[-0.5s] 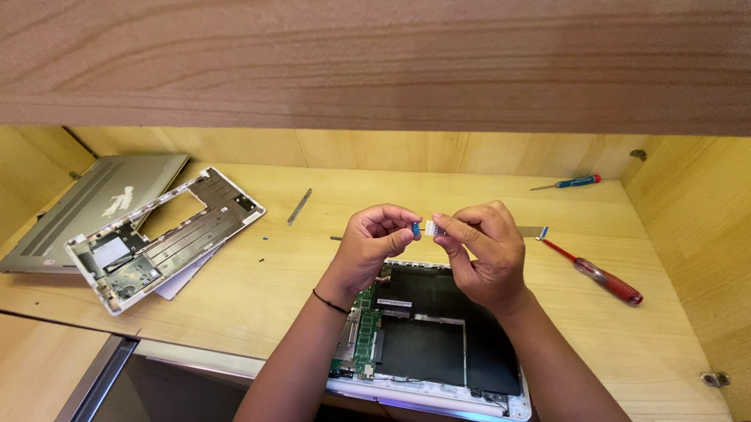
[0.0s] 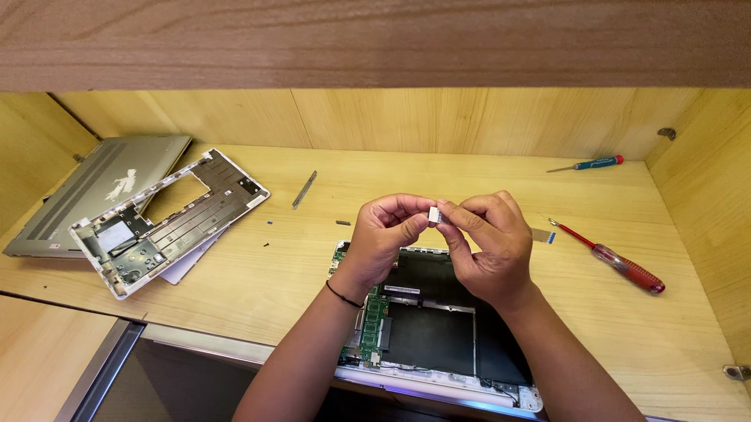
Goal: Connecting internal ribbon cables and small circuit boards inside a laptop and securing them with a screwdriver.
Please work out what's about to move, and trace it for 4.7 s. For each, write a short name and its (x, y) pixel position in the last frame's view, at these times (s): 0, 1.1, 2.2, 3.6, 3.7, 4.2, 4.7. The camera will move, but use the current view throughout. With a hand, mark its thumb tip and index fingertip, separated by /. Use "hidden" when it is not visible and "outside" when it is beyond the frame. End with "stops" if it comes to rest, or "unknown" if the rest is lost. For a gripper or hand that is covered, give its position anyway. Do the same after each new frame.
flat ribbon cable with blue ends: (536, 234) (542, 251) stops
left hand: (431, 215)/(432, 202) (416, 212)/(426, 207) (426, 217)/(431, 211) (427, 220)/(430, 214) (427, 221)/(430, 215) (434, 223)/(434, 215) (434, 221)/(434, 214)
right hand: (439, 221)/(436, 203) (452, 215)/(440, 211) (448, 220)/(445, 216) (445, 221)/(441, 220) (445, 221)/(441, 220) (448, 223)/(445, 225) (449, 226)/(445, 226)

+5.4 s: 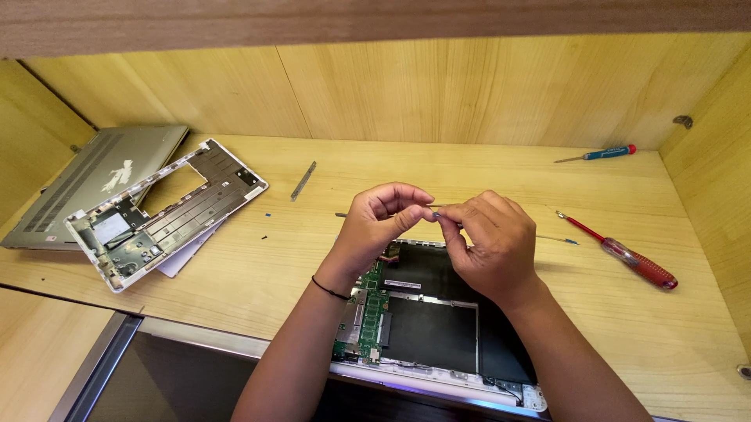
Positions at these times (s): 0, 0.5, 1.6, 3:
flat ribbon cable with blue ends: (542, 237) (530, 242) (449, 228) (446, 246)
left hand: (427, 210)/(431, 199) (430, 224)/(428, 217) (353, 290)/(359, 268) (361, 288)/(361, 264)
right hand: (442, 215)/(440, 216) (437, 216)/(435, 221) (372, 260)/(386, 265) (374, 264)/(368, 266)

